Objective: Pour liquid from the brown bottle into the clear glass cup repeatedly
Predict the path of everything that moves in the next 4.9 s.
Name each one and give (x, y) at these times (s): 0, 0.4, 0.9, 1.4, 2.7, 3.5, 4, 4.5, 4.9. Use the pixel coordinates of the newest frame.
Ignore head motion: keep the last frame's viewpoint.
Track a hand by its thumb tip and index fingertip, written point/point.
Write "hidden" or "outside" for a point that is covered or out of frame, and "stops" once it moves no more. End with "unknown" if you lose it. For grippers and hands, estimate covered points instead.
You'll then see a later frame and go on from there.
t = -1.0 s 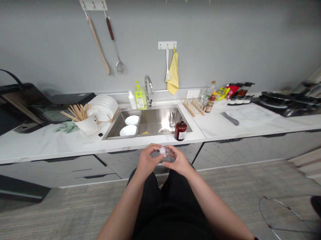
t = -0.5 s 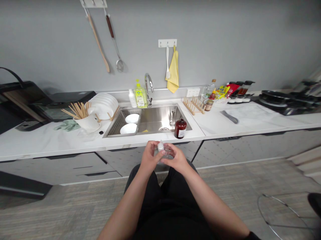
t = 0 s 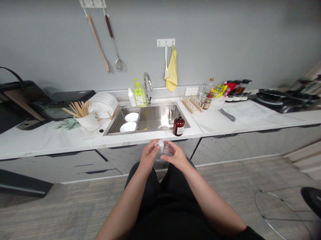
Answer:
white pump cap with tube: (160, 144) (161, 145) (161, 146) (162, 145) (160, 146) (156, 140) (156, 140) (153, 139) (153, 141)
left hand: (161, 146)/(161, 143) (163, 148)/(160, 144) (162, 147)/(162, 144) (162, 148)/(162, 145) (163, 149)/(161, 146) (158, 143)/(158, 139) (156, 142)/(157, 139) (154, 142)/(155, 139) (155, 143)/(155, 140)

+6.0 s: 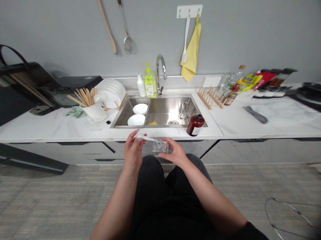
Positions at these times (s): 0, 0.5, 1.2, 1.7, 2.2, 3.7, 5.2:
clear square bottle: (160, 147) (166, 146) (169, 145) (169, 144) (168, 145) (159, 145) (158, 108)
white pump cap with tube: (140, 136) (148, 143) (103, 133) (102, 131) (102, 129) (106, 126) (106, 126)
brown bottle with white label: (195, 125) (195, 125) (195, 125) (195, 125) (195, 125) (195, 125) (177, 106)
left hand: (142, 138)/(140, 132) (151, 145)/(148, 140) (105, 135)/(101, 133) (105, 130)/(101, 130) (105, 129)/(101, 131) (162, 153)/(156, 138) (160, 112)/(155, 104)
right hand: (158, 156)/(161, 140) (163, 154)/(166, 139) (167, 152)/(170, 139) (167, 151)/(171, 138) (166, 152)/(169, 139) (173, 147)/(176, 135) (172, 110)/(176, 102)

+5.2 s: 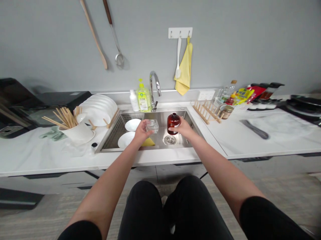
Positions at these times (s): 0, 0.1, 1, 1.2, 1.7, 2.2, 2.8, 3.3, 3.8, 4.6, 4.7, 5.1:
brown bottle with white label: (174, 124) (170, 123) (166, 127) (166, 127) (166, 127) (165, 127) (165, 128) stops
right hand: (168, 129)/(172, 118) (166, 129)/(169, 119) (164, 134)/(165, 125) (164, 134)/(165, 125) (164, 134)/(164, 124) (164, 135)/(164, 125) (164, 135)/(164, 125) (164, 136)/(164, 127) (164, 137)/(164, 127) stops

